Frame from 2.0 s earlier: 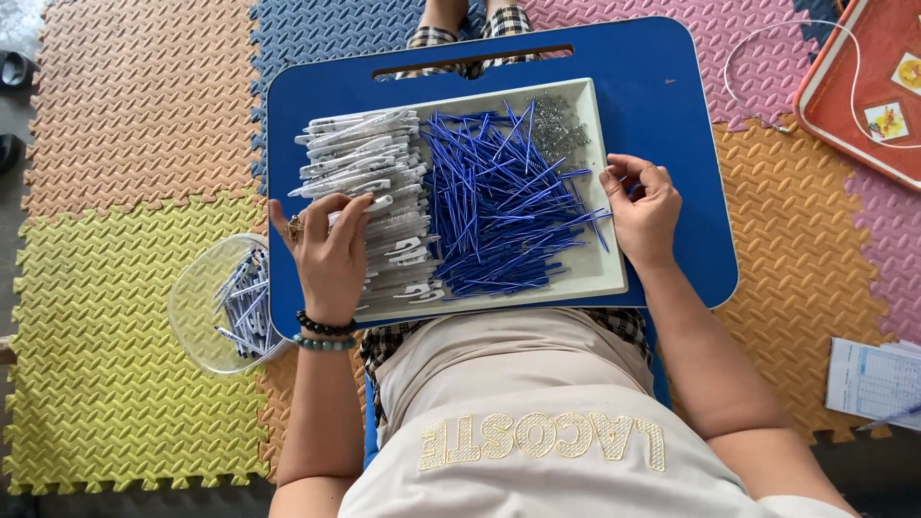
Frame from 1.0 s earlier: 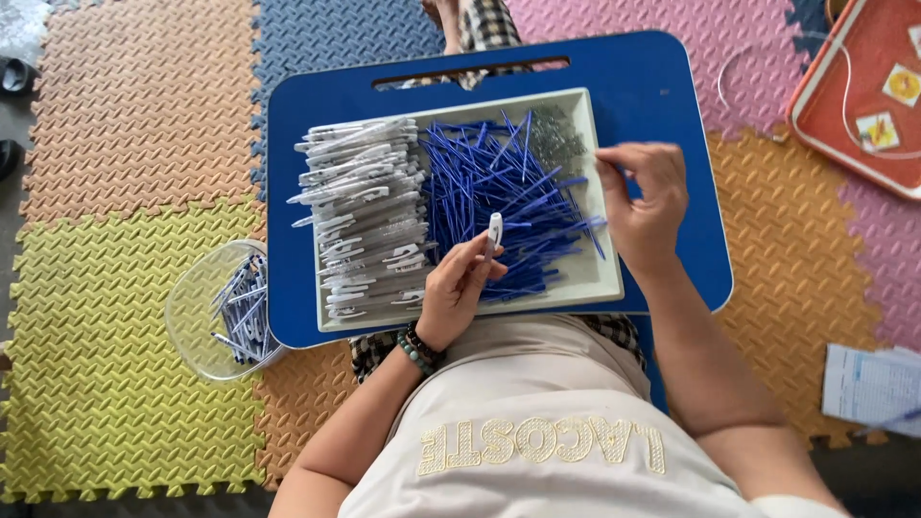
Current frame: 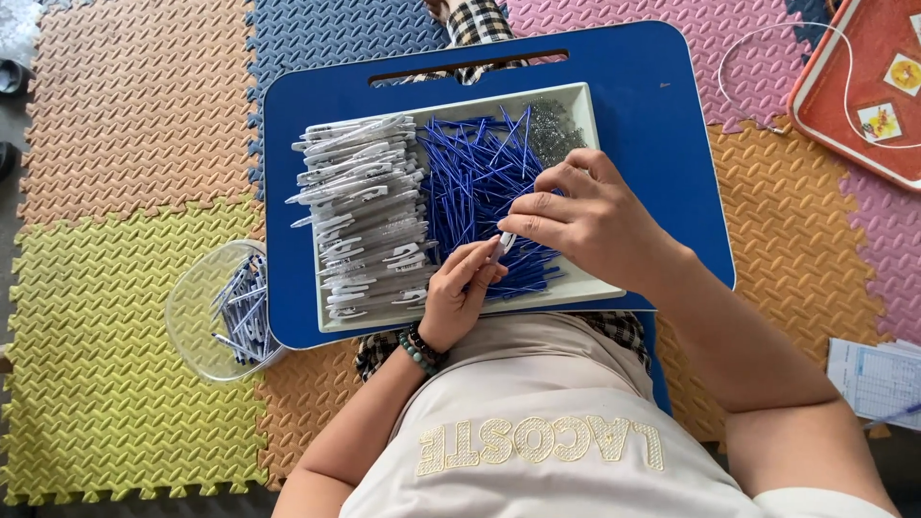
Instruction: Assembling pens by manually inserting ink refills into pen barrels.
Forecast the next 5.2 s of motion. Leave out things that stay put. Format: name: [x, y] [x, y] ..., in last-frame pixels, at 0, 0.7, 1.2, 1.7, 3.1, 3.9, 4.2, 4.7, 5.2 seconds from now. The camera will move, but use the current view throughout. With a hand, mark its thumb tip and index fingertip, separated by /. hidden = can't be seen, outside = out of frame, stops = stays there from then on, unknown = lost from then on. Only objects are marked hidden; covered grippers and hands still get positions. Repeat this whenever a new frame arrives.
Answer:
white and clear pen barrel: [502, 246] [460, 244] [475, 249] [484, 245] [475, 238] [487, 244] stops
blue ink refill: hidden hidden hidden hidden [516, 207] [523, 173] [511, 172] hidden hidden
blue pen push button: hidden hidden [530, 176] [500, 187] hidden hidden hidden hidden [516, 173]
left hand: [489, 265]/[495, 236] [457, 262]/[454, 224] [467, 263]/[470, 228] [469, 262]/[480, 226] [464, 251]/[464, 212] [479, 263]/[487, 227] [478, 262]/[484, 227] [464, 254]/[473, 216] [470, 256]/[479, 220]
right hand: [515, 213]/[504, 221] [493, 207]/[495, 204] [522, 191]/[515, 173] [499, 192]/[498, 154] [539, 201]/[543, 192] [541, 149]/[551, 114] [517, 153]/[532, 124] [523, 215]/[518, 200] [520, 184]/[517, 149]

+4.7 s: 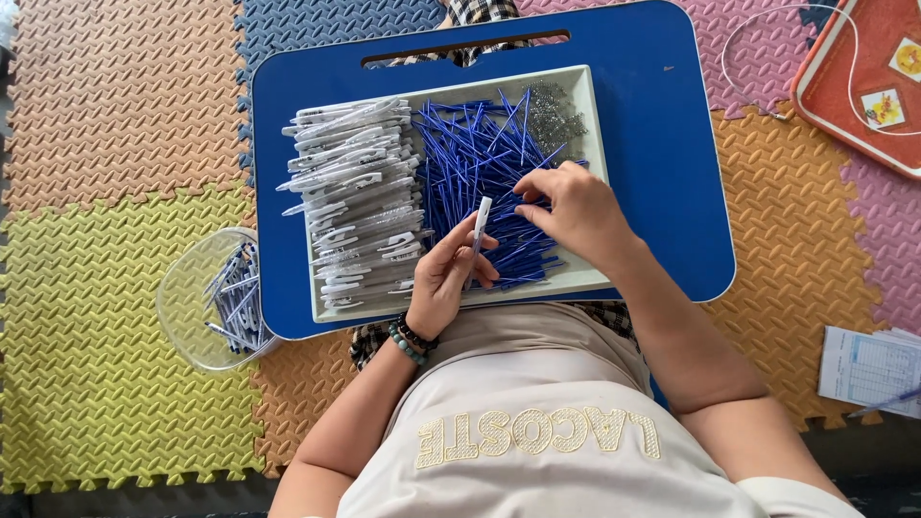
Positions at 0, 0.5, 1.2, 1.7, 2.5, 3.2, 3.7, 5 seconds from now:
white and clear pen barrel: [478, 235] [485, 235] [487, 231] [487, 228] [485, 226] [479, 221] [481, 222] [462, 214]
blue pen push button: hidden [518, 167] [509, 174] [508, 185] [499, 178] [486, 187] [490, 191] hidden
left hand: [465, 249]/[474, 211] [470, 252]/[480, 215] [470, 249]/[483, 215] [468, 249]/[481, 214] [468, 249]/[477, 214] [464, 247]/[473, 210] [466, 250]/[474, 213] [449, 224]/[470, 205]
right hand: [524, 211]/[519, 195] [522, 179]/[519, 143] [512, 175]/[514, 149] [511, 175]/[513, 159] [502, 169]/[498, 160] [492, 186]/[487, 181] [495, 189]/[493, 192] [570, 146]/[563, 126]

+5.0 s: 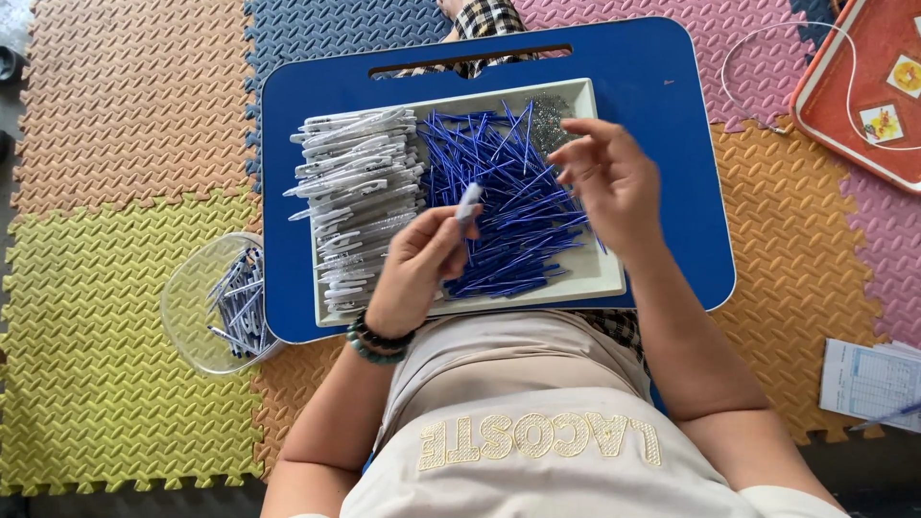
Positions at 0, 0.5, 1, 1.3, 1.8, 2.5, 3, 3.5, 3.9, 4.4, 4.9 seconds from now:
white and clear pen barrel: [465, 213] [190, 255] [374, 184] [451, 205] [480, 220] [479, 221] [477, 217] [473, 227] [181, 242] hidden hidden
blue pen push button: hidden [168, 227] [358, 136] [387, 145] [432, 160] [492, 180] [486, 178] [485, 182] [177, 212] hidden hidden
left hand: [452, 223]/[472, 204] [190, 267]/[194, 251] [362, 190]/[377, 169] [436, 205]/[461, 188] [470, 223]/[491, 211] [468, 228]/[492, 208] [468, 229]/[491, 206] [460, 234]/[485, 214] [184, 254]/[175, 238] [351, 231]/[357, 222] [362, 225]/[360, 222]
right hand: [573, 146]/[567, 126] [563, 157]/[562, 153] [545, 159]/[548, 156] [517, 158]/[509, 134] [509, 193]/[487, 180] [516, 194]/[523, 167] [523, 196]/[530, 180] [510, 195]/[510, 167] [557, 181]/[559, 170] [562, 189]/[566, 179] [565, 188]/[567, 179]

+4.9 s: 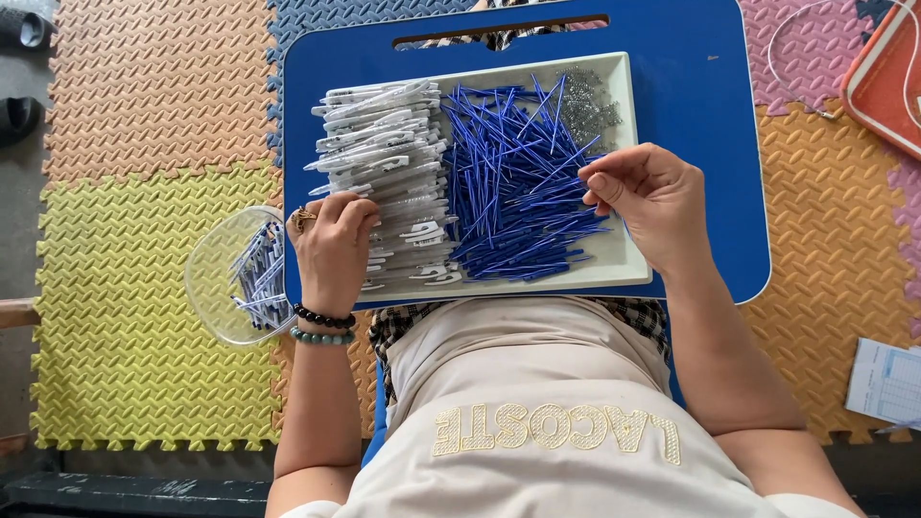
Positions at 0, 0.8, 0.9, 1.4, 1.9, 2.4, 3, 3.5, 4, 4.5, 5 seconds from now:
white and clear pen barrel: hidden hidden [385, 211] [392, 190] [509, 228] [506, 233] [427, 237] [458, 249] [465, 252] [495, 261] [494, 259]
blue ink refill: hidden hidden hidden hidden hidden hidden hidden [536, 170] [516, 198] [520, 196] hidden
left hand: [380, 210]/[378, 206] [354, 210]/[348, 198] [372, 228]/[361, 221] [376, 216]/[338, 192] [523, 235]/[522, 211] [512, 244]/[513, 217] [429, 232]/[404, 187] [461, 240]/[449, 190] [474, 248]/[471, 201] [500, 259]/[490, 197] [495, 256]/[484, 195]
right hand: [591, 176]/[594, 167] [578, 190]/[583, 180] [573, 208]/[572, 200] [577, 186]/[581, 177] [539, 207]/[551, 193] [514, 225]/[513, 221] [471, 220]/[468, 226] [577, 152]/[569, 154] [557, 171]/[553, 172] [533, 171]/[536, 155] [543, 178]/[529, 173]

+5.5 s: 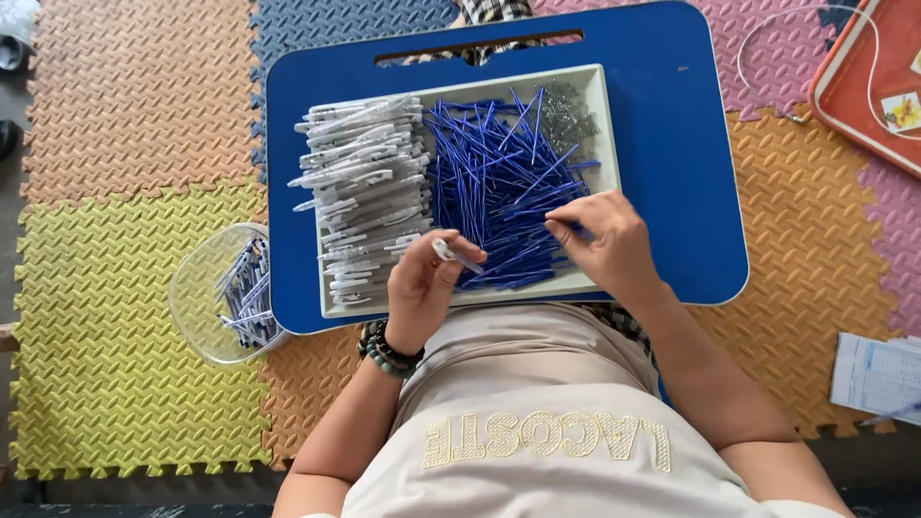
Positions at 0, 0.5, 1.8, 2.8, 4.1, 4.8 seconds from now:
white and clear pen barrel: [455, 256] [472, 264] [493, 236] [491, 234] [499, 234] [500, 235]
blue pen push button: hidden hidden hidden [528, 250] [532, 215] [560, 175]
left hand: [454, 261]/[455, 229] [477, 269]/[476, 246] [497, 258]/[495, 234] [499, 256]/[486, 231] [502, 257]/[497, 234] [500, 254]/[497, 226]
right hand: [547, 223]/[549, 220] [526, 236]/[525, 216] [525, 236]/[533, 233] [522, 249]/[525, 240] [529, 219]/[528, 220] [553, 189]/[567, 141]

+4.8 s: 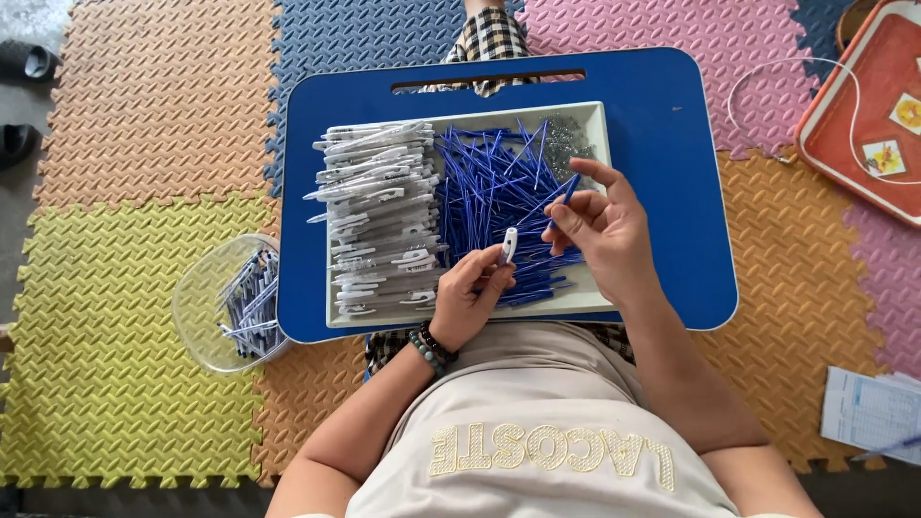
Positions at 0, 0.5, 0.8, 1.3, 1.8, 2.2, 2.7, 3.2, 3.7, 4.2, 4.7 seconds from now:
white and clear pen barrel: [507, 250] [512, 249] [516, 259] [511, 253] [507, 247] [507, 242] [504, 238] [502, 235] [502, 236] [482, 247] [485, 252]
blue pen push button: [567, 194] [541, 192] [532, 209] [541, 185] [525, 188] [518, 202] [516, 203] [513, 204] [514, 207] hidden hidden
left hand: [506, 269]/[504, 242] [507, 268]/[509, 242] [512, 273]/[514, 245] [507, 271]/[506, 240] [503, 269]/[502, 236] [497, 267]/[500, 234] [490, 260]/[499, 229] [489, 260]/[497, 229] [489, 261]/[499, 233] [478, 252]/[459, 206] [484, 258]/[460, 210]
right hand: [560, 207]/[574, 164] [528, 214]/[547, 161] [520, 233]/[527, 181] [530, 205]/[546, 156] [516, 209]/[521, 160] [520, 196]/[513, 179] [521, 189]/[513, 180] [515, 195]/[511, 202] [515, 200]/[512, 209] [535, 202]/[532, 191] [582, 179]/[576, 177]

